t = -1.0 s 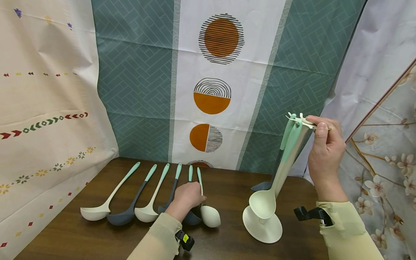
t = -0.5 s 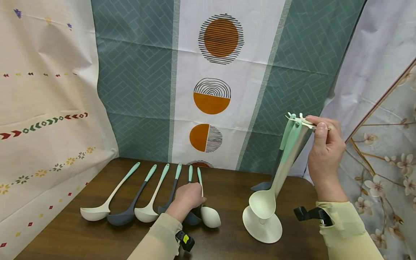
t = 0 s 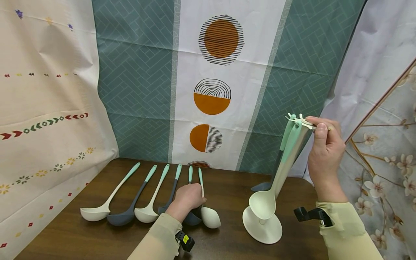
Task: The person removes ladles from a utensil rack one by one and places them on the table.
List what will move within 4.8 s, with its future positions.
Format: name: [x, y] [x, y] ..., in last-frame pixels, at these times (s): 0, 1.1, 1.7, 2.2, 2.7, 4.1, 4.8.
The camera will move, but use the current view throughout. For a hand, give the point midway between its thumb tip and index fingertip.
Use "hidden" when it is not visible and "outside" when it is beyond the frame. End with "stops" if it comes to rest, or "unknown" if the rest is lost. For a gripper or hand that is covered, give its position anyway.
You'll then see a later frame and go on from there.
cream ladle with mint handle: [203, 205] [212, 201] stops
left hand: [200, 203] [217, 185] [236, 179] [252, 182] [262, 181] [278, 187] [275, 189]

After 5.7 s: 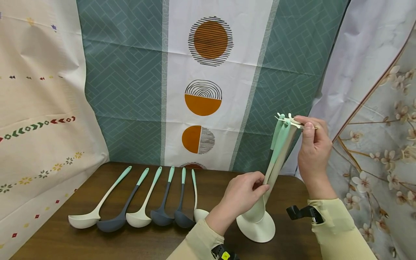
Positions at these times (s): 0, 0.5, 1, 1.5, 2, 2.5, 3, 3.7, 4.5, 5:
cream ladle with mint handle: [268, 175] [267, 175] [266, 175] [265, 175] [263, 174] [260, 173] [256, 174] [238, 176] [230, 176] [227, 178]
left hand: [265, 188] [265, 187] [264, 187] [264, 186] [263, 185] [260, 183] [255, 183] [238, 182] [231, 181] [227, 179]

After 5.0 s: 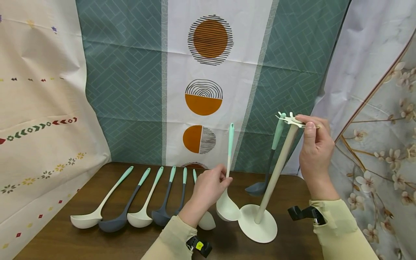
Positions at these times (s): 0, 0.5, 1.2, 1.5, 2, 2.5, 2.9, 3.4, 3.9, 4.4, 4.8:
cream ladle with mint handle: [228, 178] [225, 179] [220, 183] [218, 184] [216, 186] [214, 190] [212, 193] [211, 196] [211, 199] stops
left hand: [227, 179] [224, 180] [219, 183] [217, 183] [215, 186] [213, 189] [211, 193] [209, 196] stops

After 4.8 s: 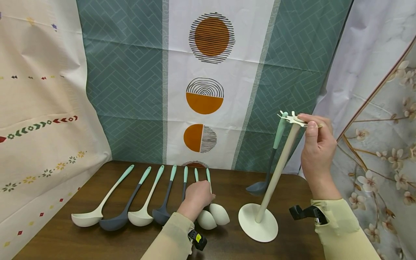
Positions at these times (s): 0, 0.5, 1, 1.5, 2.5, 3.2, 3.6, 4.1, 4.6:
cream ladle with mint handle: [212, 200] [212, 201] [213, 202] [220, 214] stops
dark gray ladle with mint handle: [272, 157] [272, 157] [272, 157] [272, 157] [271, 159] [271, 164] [272, 164] [274, 168] [276, 171]
left hand: [209, 198] [210, 197] [211, 196] [216, 187] [236, 180] [241, 179] [245, 178] [248, 178] [255, 177]

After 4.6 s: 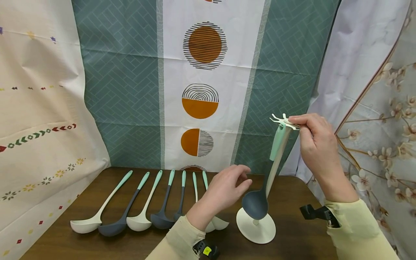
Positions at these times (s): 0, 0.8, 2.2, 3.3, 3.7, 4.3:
left hand: [250, 178] [264, 182] [272, 191] [268, 195] stops

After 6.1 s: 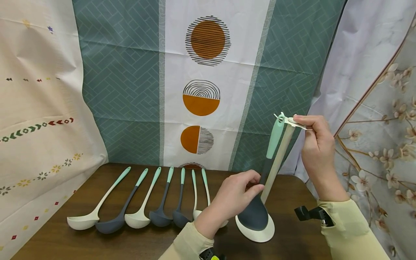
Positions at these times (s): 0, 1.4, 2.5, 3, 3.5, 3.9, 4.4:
dark gray ladle with mint handle: [265, 171] [242, 171] [233, 176] [231, 179] [230, 183] [228, 185] [226, 190]
left hand: [260, 187] [241, 179] [232, 182] [229, 185] [228, 188] [226, 189] [224, 190]

